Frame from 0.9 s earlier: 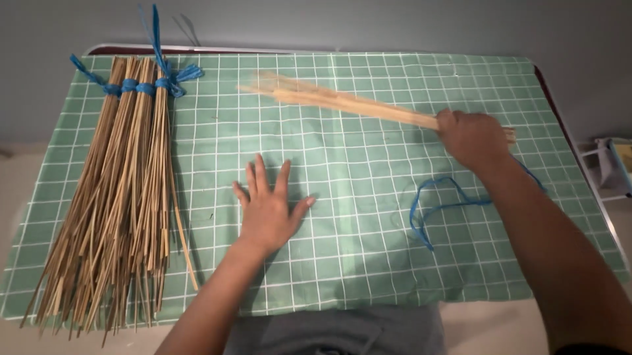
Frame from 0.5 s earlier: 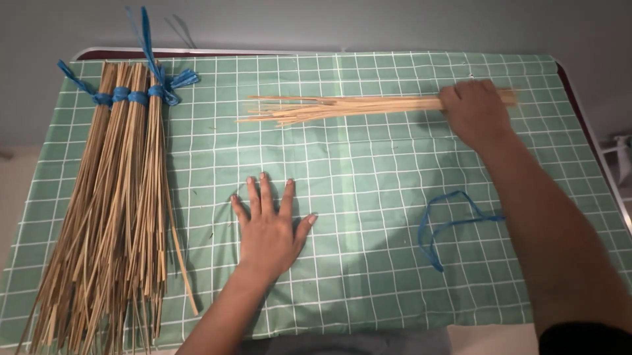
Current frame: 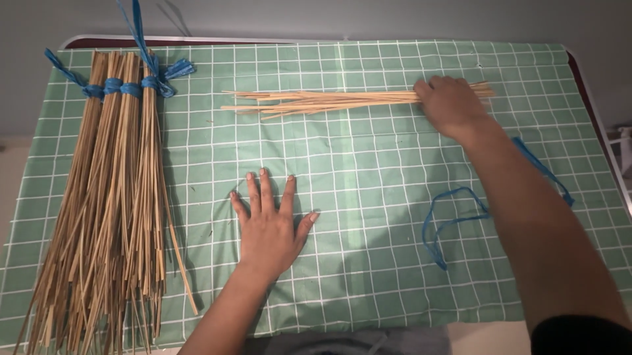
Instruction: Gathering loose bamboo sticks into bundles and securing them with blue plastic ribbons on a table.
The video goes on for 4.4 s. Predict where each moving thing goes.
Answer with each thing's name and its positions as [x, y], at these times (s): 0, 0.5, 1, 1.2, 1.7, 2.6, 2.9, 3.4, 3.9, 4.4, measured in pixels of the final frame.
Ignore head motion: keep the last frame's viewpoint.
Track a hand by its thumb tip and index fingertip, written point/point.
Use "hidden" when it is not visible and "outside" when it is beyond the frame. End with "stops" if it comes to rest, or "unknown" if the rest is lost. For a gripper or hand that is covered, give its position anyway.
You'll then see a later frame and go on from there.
loose bunch of bamboo sticks: [357, 100] [373, 86] [437, 103] [440, 123] [506, 150] [462, 158] [466, 173] [464, 189] [469, 198] [469, 198]
loose blue plastic ribbon: [484, 214] [484, 214] [484, 214] [484, 214] [484, 214] [301, 202] [300, 199] [307, 200] [343, 244] [356, 240]
left hand: [317, 216]/[292, 179] [316, 215]/[290, 180] [313, 217]/[292, 187] [312, 221]/[295, 200] [430, 243]/[408, 216] [231, 247]/[199, 225] [230, 243]/[204, 222] [237, 246]/[217, 225] [296, 282]/[295, 254] [253, 258]/[219, 220]
right hand: [425, 102]/[425, 98] [436, 118]/[439, 125] [454, 148]/[442, 154] [454, 171]/[446, 182] [500, 200]/[489, 209] [469, 206]/[476, 205] [464, 213]/[479, 209] [465, 222]/[480, 211] [379, 280]/[395, 223] [351, 237]/[352, 224]

